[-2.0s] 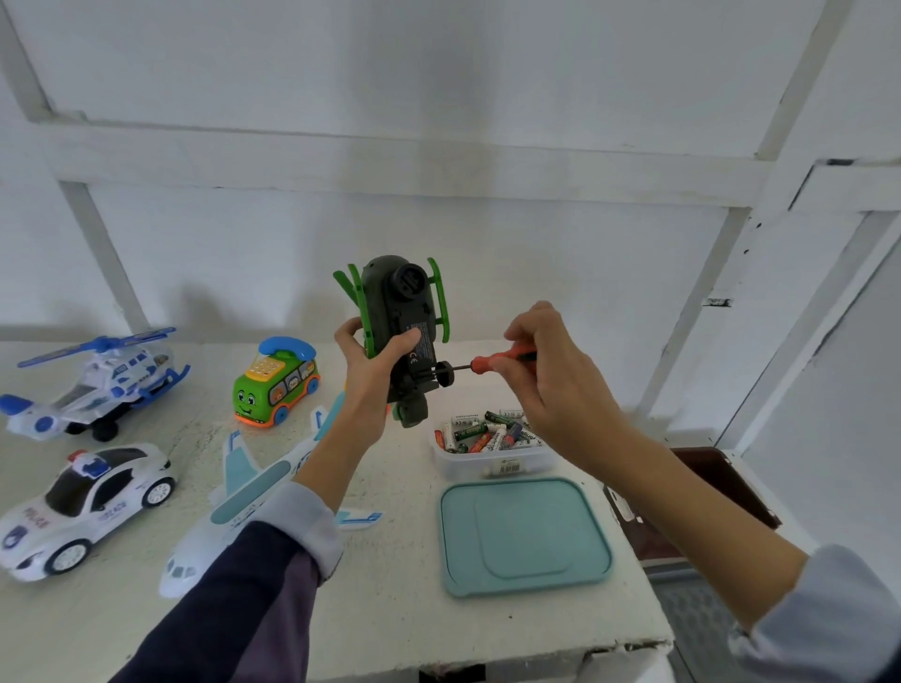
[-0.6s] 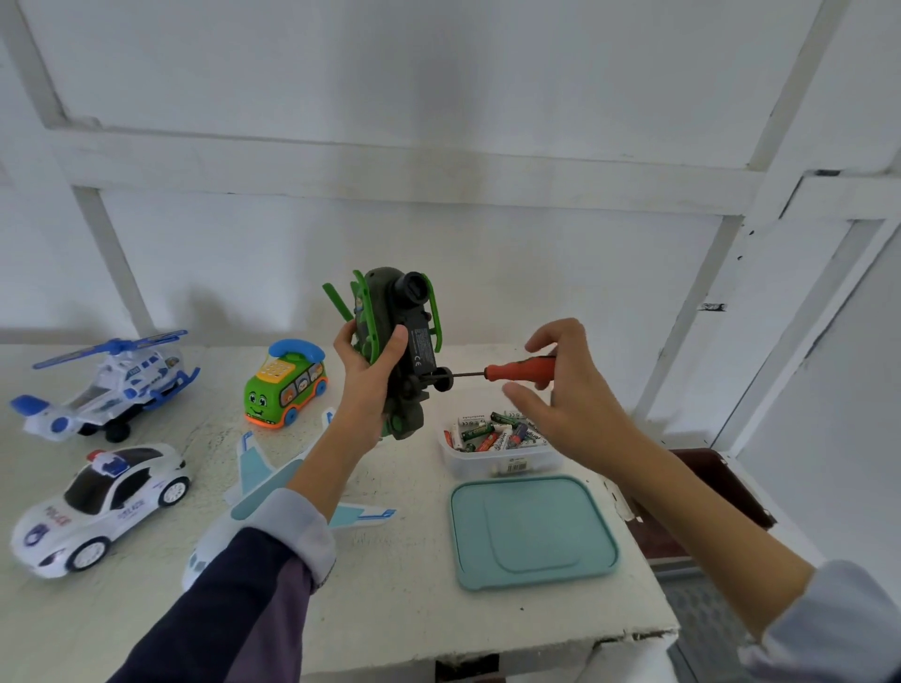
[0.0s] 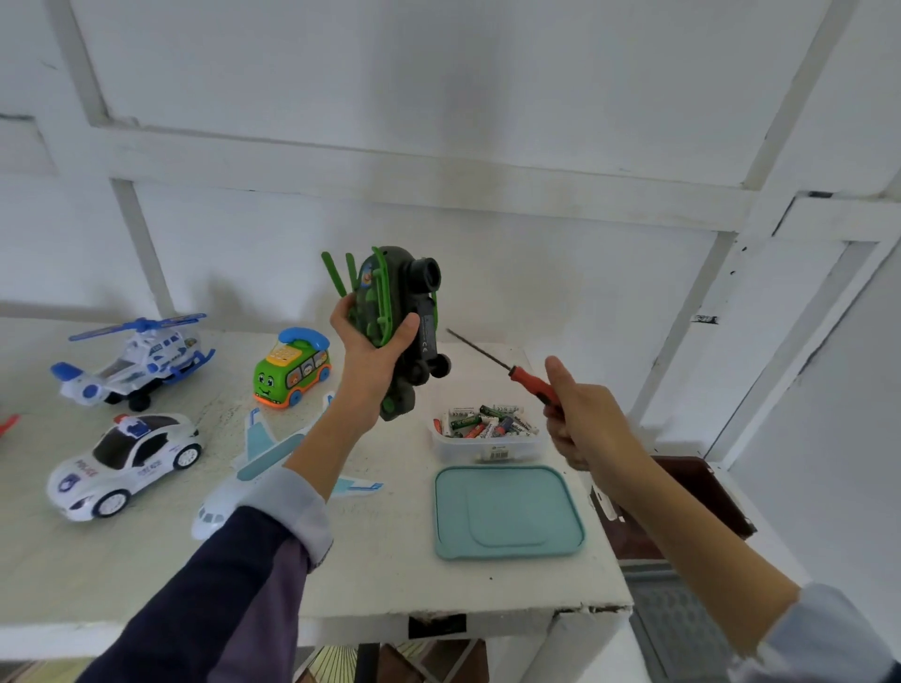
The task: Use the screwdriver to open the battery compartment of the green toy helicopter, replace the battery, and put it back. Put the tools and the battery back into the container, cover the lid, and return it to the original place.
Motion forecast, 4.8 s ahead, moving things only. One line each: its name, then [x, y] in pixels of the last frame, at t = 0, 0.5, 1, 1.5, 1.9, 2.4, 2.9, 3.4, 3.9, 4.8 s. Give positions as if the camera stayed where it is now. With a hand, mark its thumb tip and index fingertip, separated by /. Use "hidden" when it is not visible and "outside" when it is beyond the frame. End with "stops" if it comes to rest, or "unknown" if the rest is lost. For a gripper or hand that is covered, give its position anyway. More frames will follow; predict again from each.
green toy helicopter: [396, 310] [248, 272] [50, 233] [53, 329] [52, 342] [48, 346] [40, 343] stops
red-handled screwdriver: [521, 377] [413, 364] [149, 302] [90, 307] [73, 306] [54, 314] [40, 314] [69, 301] [377, 339] [489, 416]
left hand: [412, 318]/[363, 298] [265, 300]/[203, 259] [40, 257]/outside [12, 338]/[26, 289] [12, 345]/[29, 304] [21, 358]/[32, 310] [2, 340]/[16, 315] [16, 277]/[18, 285] [313, 314]/[320, 324] [442, 383]/[444, 393]
right hand: [550, 354]/[550, 408] [407, 372]/[396, 383] [167, 315]/[159, 327] [116, 323]/[104, 331] [95, 322]/[82, 333] [73, 330]/[60, 341] [52, 334]/[41, 343] [78, 323]/[75, 328] [401, 360]/[403, 355] [501, 411]/[502, 407]

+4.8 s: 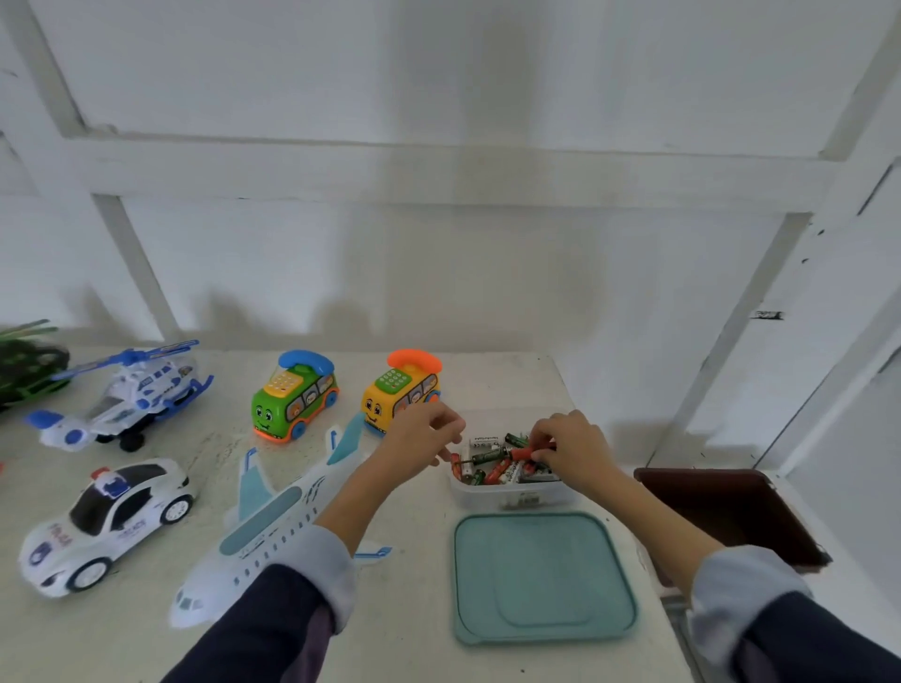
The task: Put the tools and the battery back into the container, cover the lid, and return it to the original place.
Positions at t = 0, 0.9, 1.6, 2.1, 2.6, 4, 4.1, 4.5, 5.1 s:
teal container lid: [542, 576] [538, 572] [531, 444] [520, 454] [519, 454] [512, 443] [511, 443] [514, 445] [517, 448]
left hand: [459, 419]/[461, 429] [478, 509]/[468, 519] [439, 373]/[440, 417] [446, 463]/[451, 434] [447, 447]/[448, 443] [453, 443]/[450, 453] [452, 443]/[449, 454] [452, 453]/[450, 454] [438, 408]/[439, 407]
right hand: [530, 445]/[530, 439] [609, 541]/[626, 553] [635, 414]/[616, 448] [587, 434]/[589, 421] [586, 427]/[574, 433] [576, 413]/[576, 422] [575, 414]/[573, 422] [576, 415]/[578, 427] [556, 395]/[565, 432]

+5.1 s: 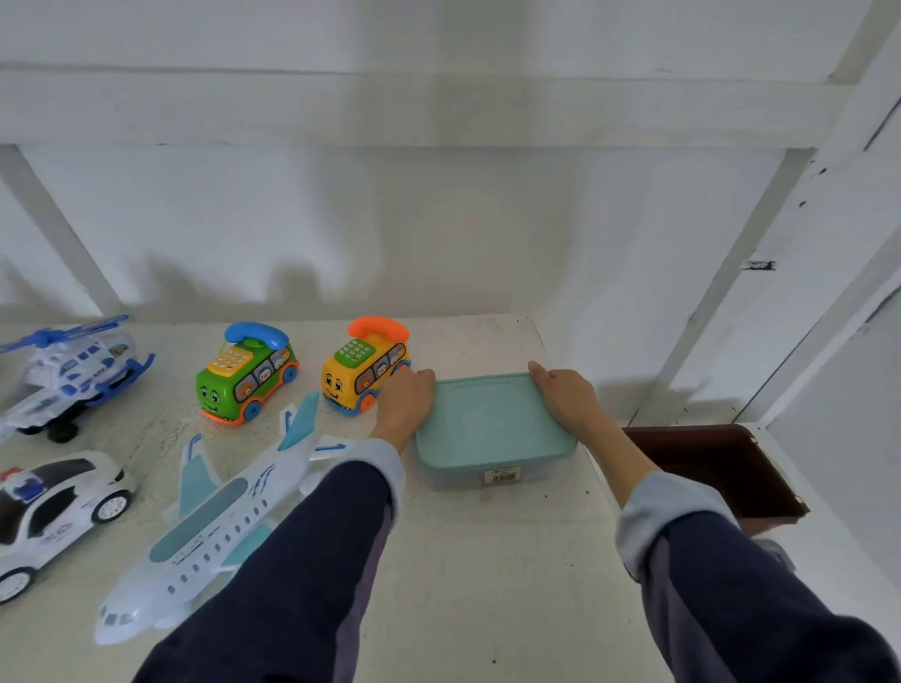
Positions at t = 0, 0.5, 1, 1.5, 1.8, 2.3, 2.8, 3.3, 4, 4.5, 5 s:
teal container lid: [493, 420] [493, 419] [489, 421] [503, 433] [526, 413] [789, 447] [867, 437] [760, 436] [697, 476] [686, 488] [692, 485]
clear plastic container of batteries: [493, 476] [493, 476] [491, 479] [499, 499] [526, 482] [824, 521] outside hidden hidden hidden hidden
left hand: [406, 380]/[409, 379] [473, 395]/[466, 364] [444, 403]/[398, 399] [447, 390]/[426, 402] [446, 358]/[436, 375] [696, 386]/[678, 410] [775, 392]/[764, 413] [696, 407]/[690, 427] [651, 476]/[640, 472] [645, 490]/[631, 480] [661, 455]/[654, 454]
right hand: [533, 362]/[543, 400] [485, 398]/[485, 371] [552, 397]/[572, 407] [580, 407]/[577, 427] [612, 380]/[585, 403] [894, 418]/[850, 434] outside [797, 415]/[788, 432] [734, 481]/[734, 475] [724, 492]/[724, 487] [745, 469]/[738, 465]

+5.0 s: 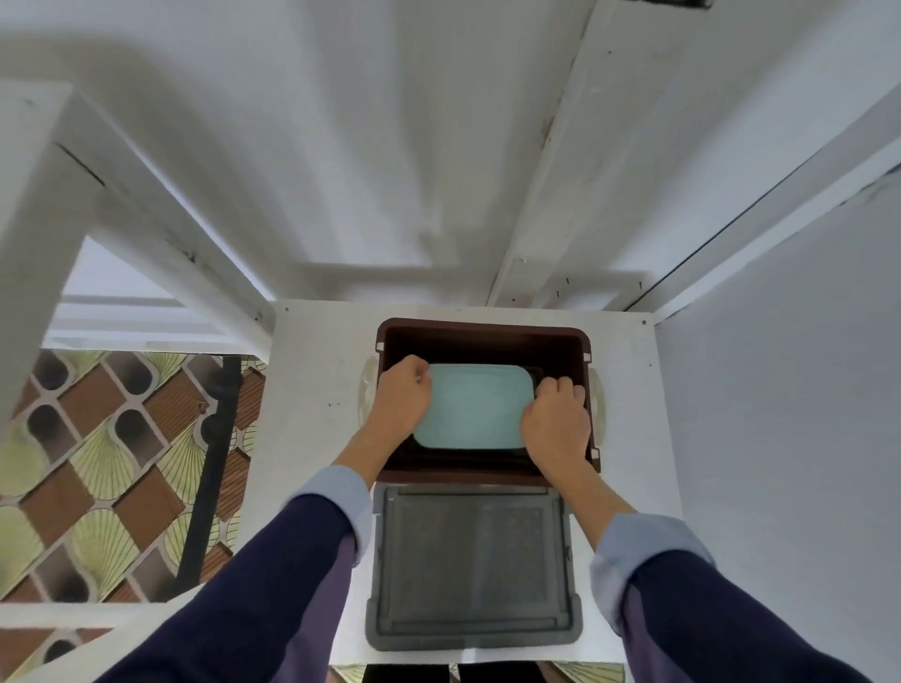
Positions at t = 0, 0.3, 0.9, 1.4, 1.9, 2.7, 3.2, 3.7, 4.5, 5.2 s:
gray storage box lid: [473, 566] [473, 566] [473, 573] [454, 587] [457, 584] [481, 422] [485, 408] stops
left hand: [422, 370]/[425, 362] [369, 417]/[377, 418] [363, 529]/[382, 558] [347, 534]/[344, 546] [343, 515]/[339, 543] [375, 392]/[374, 394] [381, 375]/[378, 388] [389, 373]/[344, 383] [377, 370]/[385, 388] [392, 381]/[378, 392]
right hand: [544, 402]/[545, 391] [582, 442]/[602, 437] [558, 539]/[583, 543] [530, 541]/[551, 552] [572, 527]/[572, 546] [592, 404]/[596, 397] [588, 392]/[593, 389] [581, 390]/[610, 382] [588, 394]/[583, 419] [571, 393]/[595, 417]

